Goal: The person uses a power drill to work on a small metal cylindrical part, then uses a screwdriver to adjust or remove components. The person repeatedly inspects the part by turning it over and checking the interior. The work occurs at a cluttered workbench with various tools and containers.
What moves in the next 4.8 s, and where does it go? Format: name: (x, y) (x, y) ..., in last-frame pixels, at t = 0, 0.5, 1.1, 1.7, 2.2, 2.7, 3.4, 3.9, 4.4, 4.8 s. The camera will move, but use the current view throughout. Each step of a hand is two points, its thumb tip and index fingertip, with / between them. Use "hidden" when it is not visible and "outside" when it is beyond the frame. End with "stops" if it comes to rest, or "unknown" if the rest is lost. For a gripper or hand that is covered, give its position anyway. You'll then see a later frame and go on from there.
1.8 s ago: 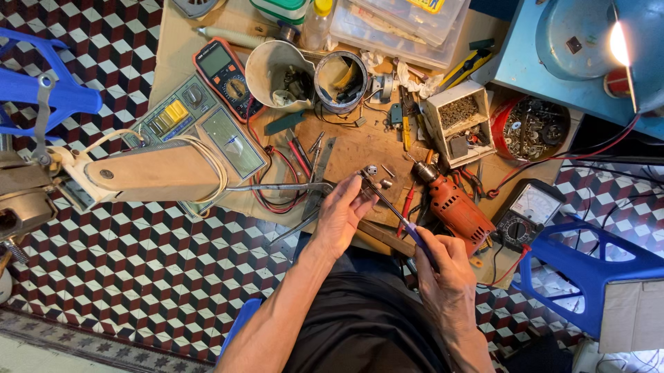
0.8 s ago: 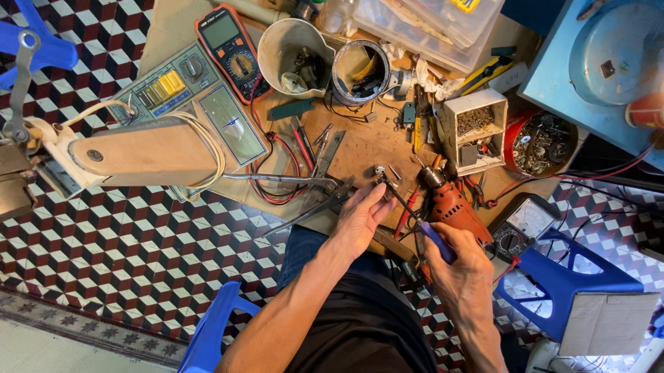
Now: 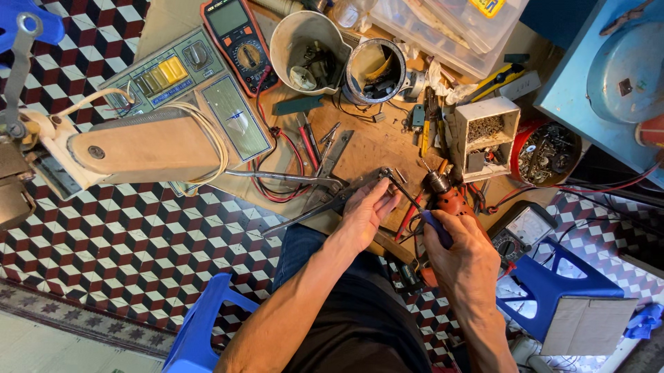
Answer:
purple-handled screwdriver: (422, 211) (417, 199) (411, 185) (424, 188) (433, 191) (428, 192) (424, 195) (423, 195) (442, 188) (438, 191)
left hand: (384, 184)/(384, 183) (370, 198)/(364, 168) (387, 178)/(392, 162) (392, 175)/(395, 160) (387, 175)/(394, 159) (391, 176)/(394, 156) (388, 174)/(393, 159) (389, 176)/(394, 160) stops
right hand: (427, 225)/(435, 211) (424, 213)/(429, 201) (412, 201)/(420, 183) (439, 194)/(446, 188) (454, 199)/(462, 196) (447, 200)/(454, 196) (433, 219)/(434, 204) (437, 223)/(426, 207) (464, 195)/(463, 191) (460, 198)/(458, 193)

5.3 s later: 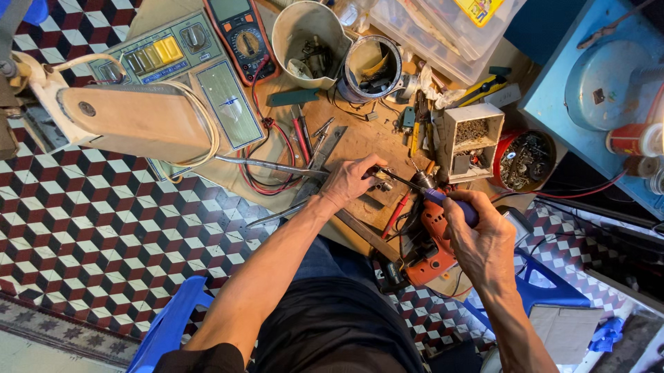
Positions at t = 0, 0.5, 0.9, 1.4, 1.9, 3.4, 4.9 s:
purple-handled screwdriver: (427, 193) (431, 193) (411, 185) (405, 179) (411, 181) (412, 186) (399, 186)
right hand: (448, 203)/(448, 196) (454, 199)/(453, 198) (432, 203)/(403, 191) (401, 186)/(423, 174) (413, 184)/(423, 185) (412, 186)/(430, 187) (396, 188)/(417, 189)

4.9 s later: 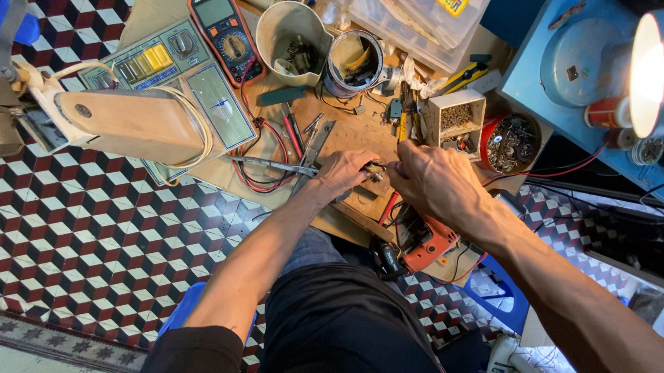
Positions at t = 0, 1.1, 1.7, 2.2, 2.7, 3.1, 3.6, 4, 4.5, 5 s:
purple-handled screwdriver: (394, 168) (399, 167) (391, 168) (394, 166) (389, 167) (394, 172) (399, 174) (423, 169) (454, 223) (469, 197)
small metal cylindrical part: (372, 168) (373, 168) (371, 169) (373, 168) (372, 169) (372, 169) (372, 171) (367, 165) (411, 198) (434, 182)
left hand: (373, 171)/(379, 161) (370, 175)/(376, 163) (368, 177)/(376, 161) (374, 174)/(374, 159) (373, 175)/(375, 156) (372, 176)/(374, 157) (374, 178)/(374, 159) (378, 172)/(373, 158) (420, 198)/(418, 194) (433, 174)/(434, 187)
right hand: (392, 170)/(411, 169) (400, 168)/(424, 178) (381, 162)/(411, 175) (394, 167)/(418, 173) (394, 173)/(418, 188) (393, 173)/(411, 176) (384, 172)/(410, 179) (426, 181)/(438, 180) (434, 228)/(431, 215) (456, 204)/(441, 208)

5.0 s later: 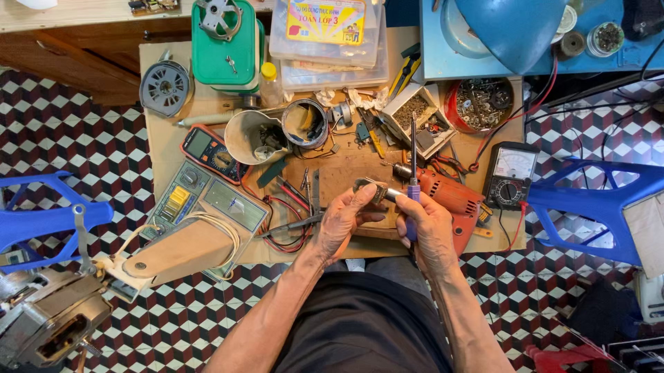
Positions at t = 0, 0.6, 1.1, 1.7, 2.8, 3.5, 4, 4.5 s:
purple-handled screwdriver: (413, 184) (402, 187) (385, 187) (399, 199) (375, 176) (398, 188) (385, 178) (382, 175)
small metal cylindrical part: (378, 191) (390, 210) (371, 194) (363, 182) stops
left hand: (367, 189)/(383, 192) (390, 221)/(403, 181) (368, 199)/(365, 181) (361, 187)/(358, 174) (357, 193)/(362, 170) (360, 188)/(363, 169) stops
right hand: (403, 197)/(399, 203) (415, 201)/(395, 208) (392, 188)/(377, 203) (398, 209)/(400, 206) (363, 184)/(369, 186) (402, 191)/(403, 184) (388, 178)/(386, 172) (385, 176)/(388, 174)

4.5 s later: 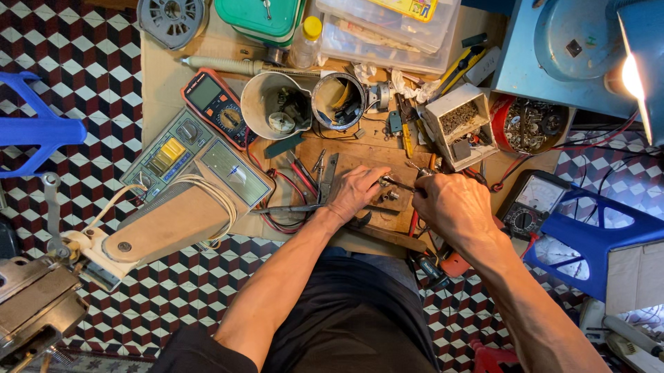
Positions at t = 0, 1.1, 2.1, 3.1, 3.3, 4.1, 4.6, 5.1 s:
right hand: (418, 193)/(420, 189) (424, 196)/(430, 199) (415, 199)/(417, 192) (411, 200)/(415, 188) (424, 200)/(423, 192) (415, 193)/(424, 197) (420, 198)/(423, 188) (415, 199)/(421, 190)

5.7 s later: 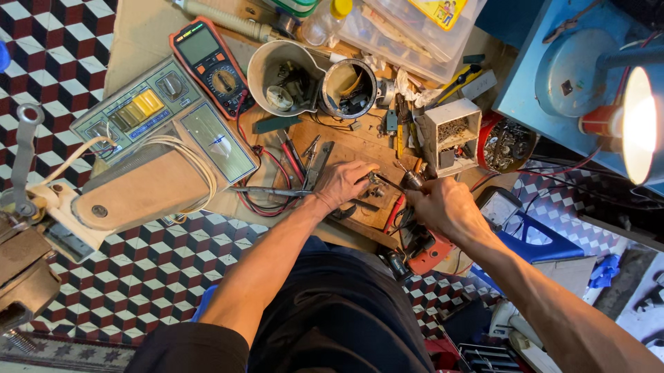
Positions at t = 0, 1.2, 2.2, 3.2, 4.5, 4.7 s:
right hand: (414, 193)/(421, 209) (405, 192)/(415, 194) (416, 201)/(429, 190) (412, 194)/(436, 190) (410, 196)/(430, 197) (409, 198)/(429, 198)

